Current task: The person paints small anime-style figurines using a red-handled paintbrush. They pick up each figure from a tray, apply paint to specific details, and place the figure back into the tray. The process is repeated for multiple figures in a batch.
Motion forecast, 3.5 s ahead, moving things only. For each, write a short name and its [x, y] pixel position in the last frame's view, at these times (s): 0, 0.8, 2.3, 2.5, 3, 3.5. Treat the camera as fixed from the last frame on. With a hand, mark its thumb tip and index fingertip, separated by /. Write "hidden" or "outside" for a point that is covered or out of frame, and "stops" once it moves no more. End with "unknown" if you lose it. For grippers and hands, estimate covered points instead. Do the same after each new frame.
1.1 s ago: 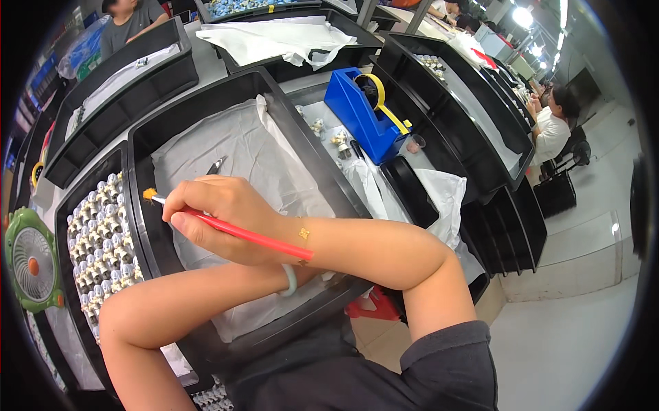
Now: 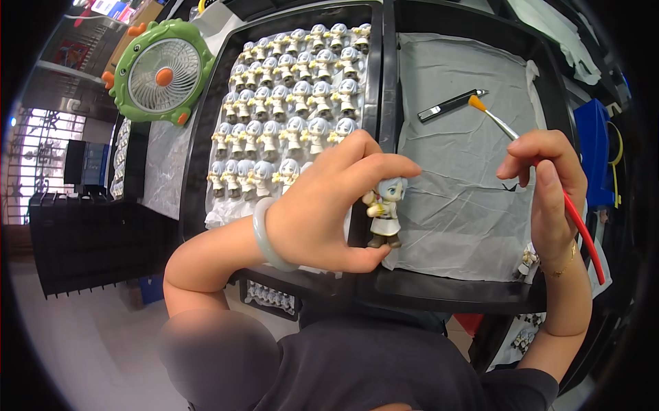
red-handled paintbrush: [556, 185] [557, 171] [594, 185] [580, 186] [555, 181] [544, 181]
small white-haired anime figurine: [386, 212] [247, 157] hidden hidden [208, 212] [208, 212]
small white-haired anime figurine: hidden hidden [486, 197] [404, 182] [371, 204] [372, 213]
left hand: [373, 247]/[404, 173] [260, 203]/[254, 115] [504, 178]/[503, 174] [385, 240]/[428, 133] [358, 252]/[399, 163] [367, 241]/[381, 171]
right hand: [542, 165]/[512, 148] [559, 162]/[526, 145] [583, 137]/[551, 120] [569, 153]/[527, 138] [542, 161]/[512, 150] [535, 166]/[506, 156]

